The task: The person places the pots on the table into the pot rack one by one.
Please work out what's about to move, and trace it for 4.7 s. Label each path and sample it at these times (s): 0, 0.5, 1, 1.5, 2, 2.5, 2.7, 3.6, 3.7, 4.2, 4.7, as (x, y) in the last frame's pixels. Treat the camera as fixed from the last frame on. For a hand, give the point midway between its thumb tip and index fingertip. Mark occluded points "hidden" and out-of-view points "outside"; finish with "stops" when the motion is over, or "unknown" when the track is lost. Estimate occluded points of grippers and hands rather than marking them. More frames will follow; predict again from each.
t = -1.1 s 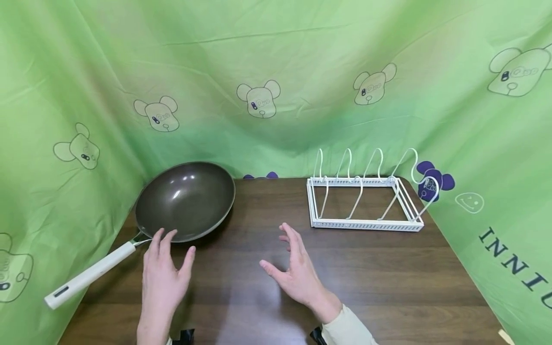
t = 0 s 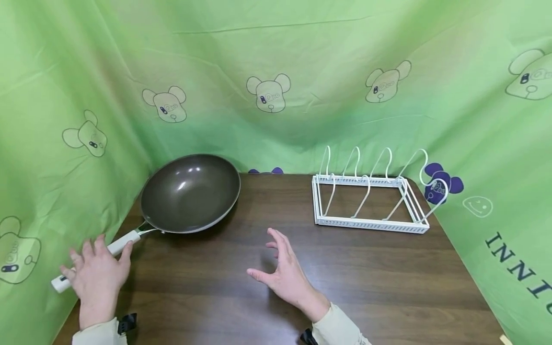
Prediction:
white wok with dark interior and white handle: (190, 196) (188, 194) (183, 191) (181, 190) (177, 190) (173, 192) stops
left hand: (131, 238) (133, 252) (145, 258) (172, 265) (196, 267) (219, 266) (220, 266) (220, 273) stops
right hand: (273, 248) (256, 251) (244, 249) (247, 242) (239, 239) (227, 237) (222, 237) (199, 240) (197, 243) stops

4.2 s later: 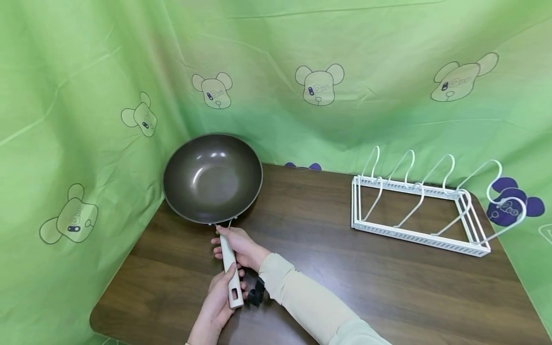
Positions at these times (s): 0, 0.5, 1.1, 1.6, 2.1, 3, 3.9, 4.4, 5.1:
white wok with dark interior and white handle: (213, 181) (213, 181) (214, 180) (214, 181) (214, 180) (215, 172) (220, 148) (238, 134) (267, 115)
left hand: (252, 264) (250, 262) (250, 263) (251, 264) (250, 265) (254, 262) (260, 247) (272, 237) (292, 222)
right hand: (230, 229) (228, 231) (229, 233) (231, 234) (231, 235) (234, 230) (240, 213) (254, 202) (277, 187)

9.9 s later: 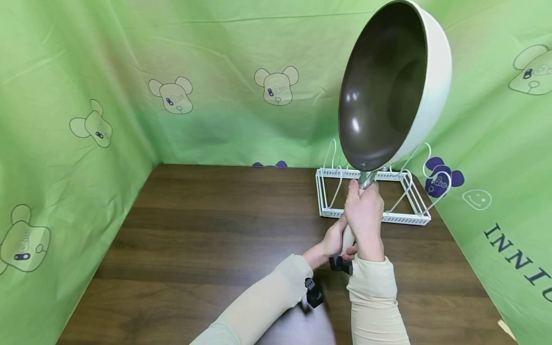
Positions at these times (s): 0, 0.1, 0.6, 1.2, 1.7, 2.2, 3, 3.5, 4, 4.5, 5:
white wok with dark interior and white handle: (394, 86) (393, 88) (389, 91) (385, 96) (384, 101) (380, 107) (374, 114) (369, 118) (363, 123) (358, 128) (353, 133)
left hand: (366, 226) (366, 226) (365, 227) (365, 229) (365, 230) (365, 232) (363, 234) (362, 235) (360, 235) stops
right hand: (372, 183) (371, 183) (370, 184) (369, 187) (369, 190) (368, 191) (365, 195) (363, 197) (360, 199) (358, 201) (355, 203)

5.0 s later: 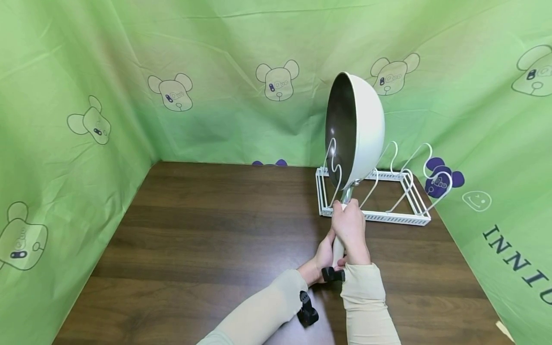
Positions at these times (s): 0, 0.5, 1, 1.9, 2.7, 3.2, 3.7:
white wok with dark interior and white handle: (354, 133) (352, 137) (350, 142) (349, 145) (349, 153) (349, 153) (350, 159)
left hand: (356, 237) (355, 238) (353, 240) (355, 244) (355, 232) (353, 227) (348, 226)
right hand: (355, 203) (354, 205) (353, 207) (352, 212) (355, 223) (354, 224) (353, 231)

